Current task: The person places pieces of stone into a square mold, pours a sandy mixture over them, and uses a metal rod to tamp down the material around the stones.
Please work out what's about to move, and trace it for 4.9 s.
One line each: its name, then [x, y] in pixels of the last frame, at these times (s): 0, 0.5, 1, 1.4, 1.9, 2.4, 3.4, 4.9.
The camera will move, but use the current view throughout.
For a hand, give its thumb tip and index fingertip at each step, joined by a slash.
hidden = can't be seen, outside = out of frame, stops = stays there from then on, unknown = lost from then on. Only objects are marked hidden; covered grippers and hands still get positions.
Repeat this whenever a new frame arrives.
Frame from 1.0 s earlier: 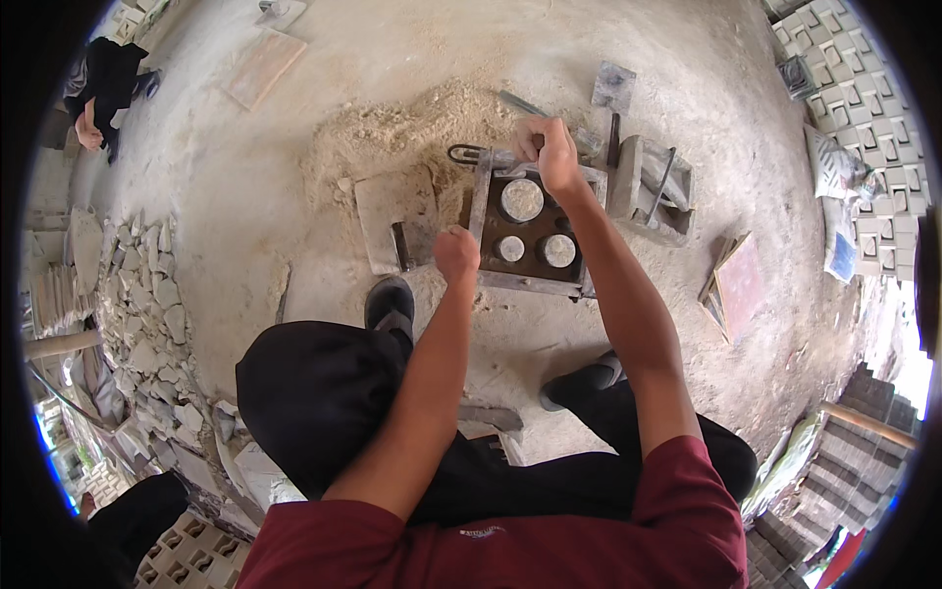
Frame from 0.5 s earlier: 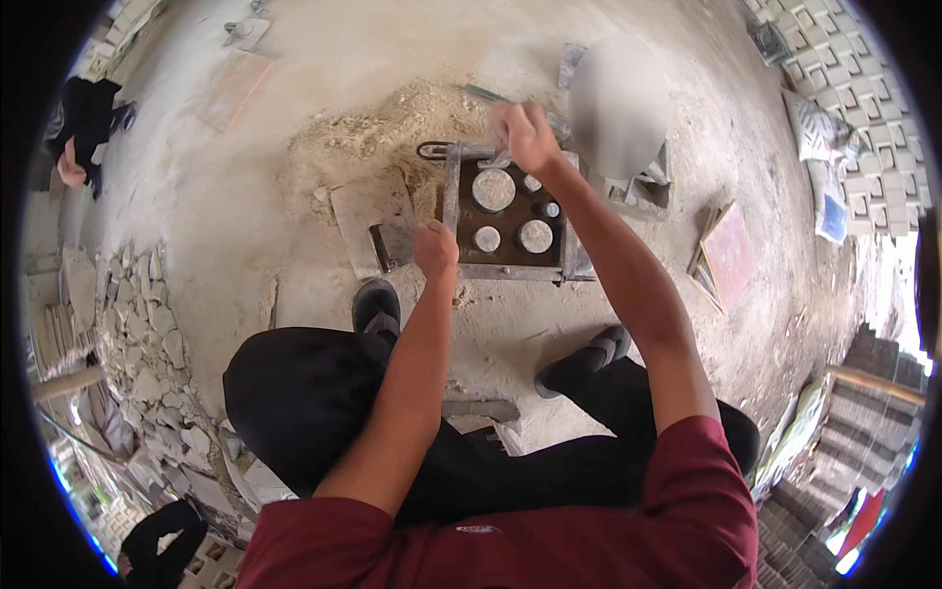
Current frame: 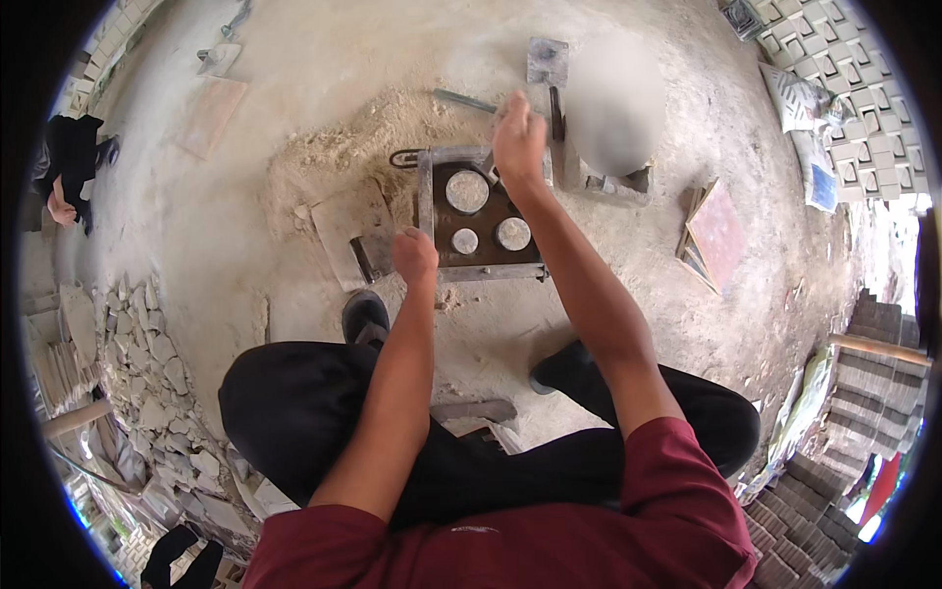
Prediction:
T-shaped metal tamping rod: [493, 159] [506, 182] [521, 183] [495, 153] [461, 147] [500, 148] [538, 144] [532, 152]
left hand: [411, 226]/[415, 239] [414, 225]/[418, 237] [412, 225]/[418, 236] [416, 225]/[420, 237] [419, 231]/[414, 239] [426, 216]/[425, 229] [410, 210]/[411, 223] [409, 205]/[413, 223]
right hand: [522, 96]/[506, 136] [543, 125]/[527, 169] [572, 126]/[548, 167] [500, 133]/[508, 162] [461, 142]/[473, 157] [502, 131]/[509, 148] [579, 128]/[577, 158] [560, 136]/[561, 164]

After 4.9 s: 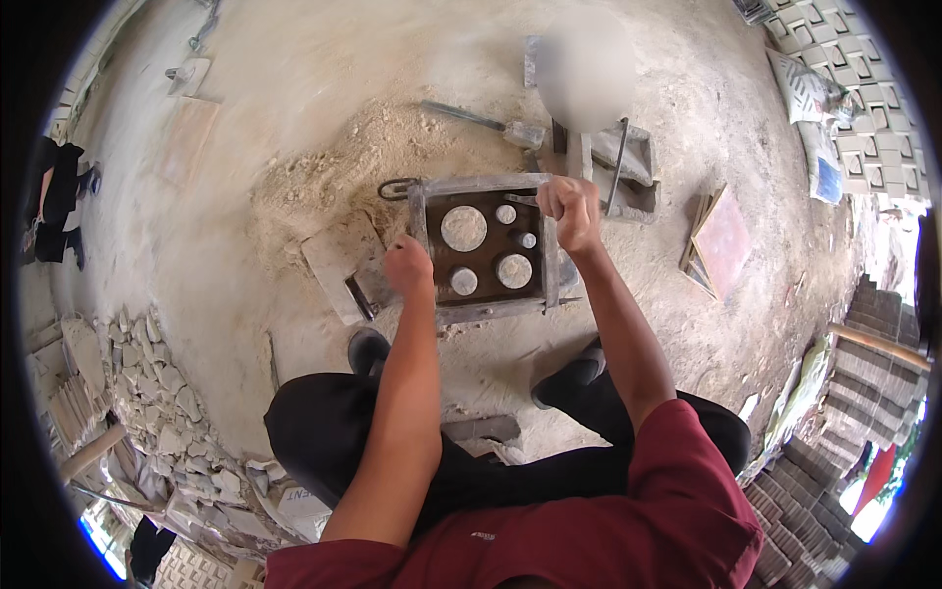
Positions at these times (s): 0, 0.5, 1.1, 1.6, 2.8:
T-shaped metal tamping rod: [530, 200] [492, 192] [428, 184] [455, 181] [548, 205]
right hand: [561, 182]/[562, 212] [503, 165]/[508, 198] [434, 160]/[448, 192] [457, 162]/[470, 191] [590, 170]/[571, 200]

